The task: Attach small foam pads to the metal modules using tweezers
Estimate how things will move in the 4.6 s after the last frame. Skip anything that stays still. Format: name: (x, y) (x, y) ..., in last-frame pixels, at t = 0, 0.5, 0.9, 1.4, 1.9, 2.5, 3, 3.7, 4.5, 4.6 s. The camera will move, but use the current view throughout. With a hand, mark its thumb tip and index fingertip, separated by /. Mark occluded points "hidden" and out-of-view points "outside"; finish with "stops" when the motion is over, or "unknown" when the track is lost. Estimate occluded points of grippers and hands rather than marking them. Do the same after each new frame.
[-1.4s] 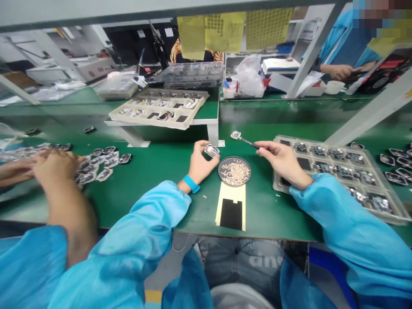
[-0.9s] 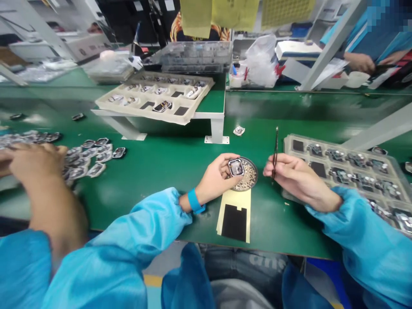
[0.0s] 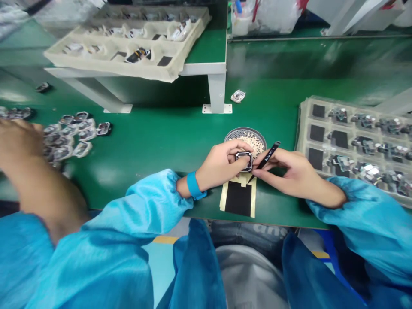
black tweezers: (265, 160) (265, 162) (288, 155) (296, 153) (295, 155) (293, 154) (304, 144) (300, 150) outside outside
black square watch housing: (244, 161) (243, 161) (245, 160) (245, 161) (245, 161) (245, 160) (246, 159) (250, 162) (252, 160) (253, 160)
left hand: (250, 160)/(253, 153) (249, 159)/(252, 152) (250, 158)/(253, 152) (250, 159)/(255, 151) (250, 158)/(255, 151) (248, 162)/(255, 150) (253, 161)/(257, 148) (260, 165)/(262, 151) (255, 157)/(257, 146) (255, 153)/(257, 145)
right hand: (256, 177)/(255, 167) (257, 177)/(255, 168) (271, 168)/(272, 158) (271, 165)/(271, 154) (269, 165)/(267, 156) (268, 166)/(270, 153) (283, 160)/(287, 153) (270, 162)/(277, 152) outside outside

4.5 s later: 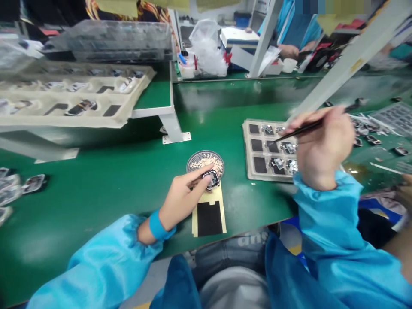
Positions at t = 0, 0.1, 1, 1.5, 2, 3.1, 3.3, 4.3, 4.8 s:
black tweezers: (306, 129) (332, 110) (240, 138) (215, 159) (219, 157) (218, 157) (217, 157) (215, 168) (217, 161)
black square watch housing: (210, 179) (211, 180) (169, 191) (164, 176) (184, 172) (192, 173) (191, 173) (187, 178) (130, 133)
small circuit board module: (288, 148) (288, 148) (224, 151) (201, 169) (204, 166) (205, 169) (203, 169) hidden hidden
left hand: (211, 177)/(213, 166) (209, 174)/(212, 165) (201, 165)/(201, 167) (194, 168)/(200, 154) (206, 175)/(203, 154) (207, 171)/(207, 163) (206, 170)/(205, 163) (202, 175)/(206, 167) (145, 131)/(147, 135)
right hand: (325, 110)/(296, 121) (323, 119)/(307, 121) (230, 150)/(233, 146) (204, 171)/(210, 173) (206, 170)/(216, 172) (203, 174)/(210, 168) (202, 171)/(209, 167) (209, 173)/(207, 172) (212, 164)/(214, 163)

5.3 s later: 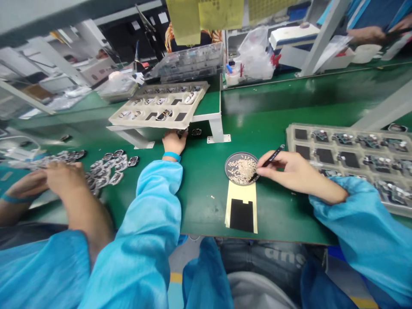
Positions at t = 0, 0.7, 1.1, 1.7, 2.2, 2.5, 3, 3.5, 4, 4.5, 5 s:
black tweezers: (267, 162) (257, 182) (276, 166) (281, 168) (273, 170) (272, 174) (270, 177) (270, 178) (268, 175) (321, 150) (351, 177)
white square watch housing: hidden (230, 164) (226, 169) (227, 174) (222, 185) (219, 186) (218, 186) (217, 186) (217, 184) (239, 181) (242, 189)
right hand: (260, 167)/(259, 170) (249, 191)/(249, 188) (266, 173)/(266, 169) (265, 174)/(266, 170) (264, 177)/(266, 172) (262, 180)/(263, 177) (256, 184)/(253, 181) (254, 185)/(251, 183) (256, 185)/(253, 180) (321, 142)/(312, 151) (336, 177)/(340, 170)

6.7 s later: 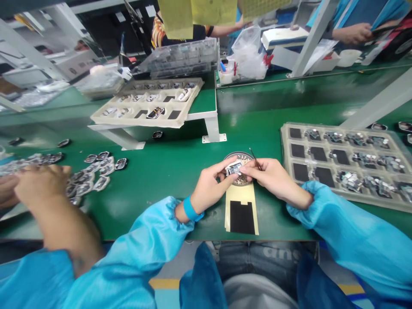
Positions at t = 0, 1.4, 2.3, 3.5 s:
black tweezers: (255, 160) (255, 161) (255, 162) (253, 173)
white square watch housing: (233, 169) (239, 170) (239, 170) (241, 173)
left hand: (239, 175)/(236, 159) (242, 178)/(242, 163) (242, 174)/(240, 167) (237, 176)/(242, 169)
right hand: (239, 170)/(244, 174) (243, 174)/(238, 170) (239, 174)/(241, 169) (247, 175)/(240, 171)

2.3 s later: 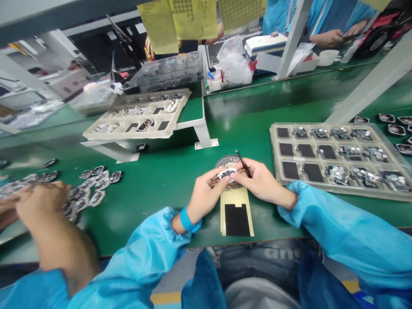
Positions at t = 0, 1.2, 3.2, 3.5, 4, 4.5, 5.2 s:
black tweezers: (244, 165) (243, 176) (243, 164) stops
white square watch housing: (227, 174) (230, 178) (221, 132) stops
left hand: (232, 177)/(232, 171) (229, 179)/(234, 172) (200, 142)/(196, 144) (199, 143)/(195, 143) (198, 143)/(195, 143) (199, 144)/(196, 143) (194, 143)/(192, 144)
right hand: (229, 178)/(232, 172) (238, 178)/(231, 174) (246, 168)/(240, 164) (245, 169)/(240, 164) (242, 169)/(240, 164) stops

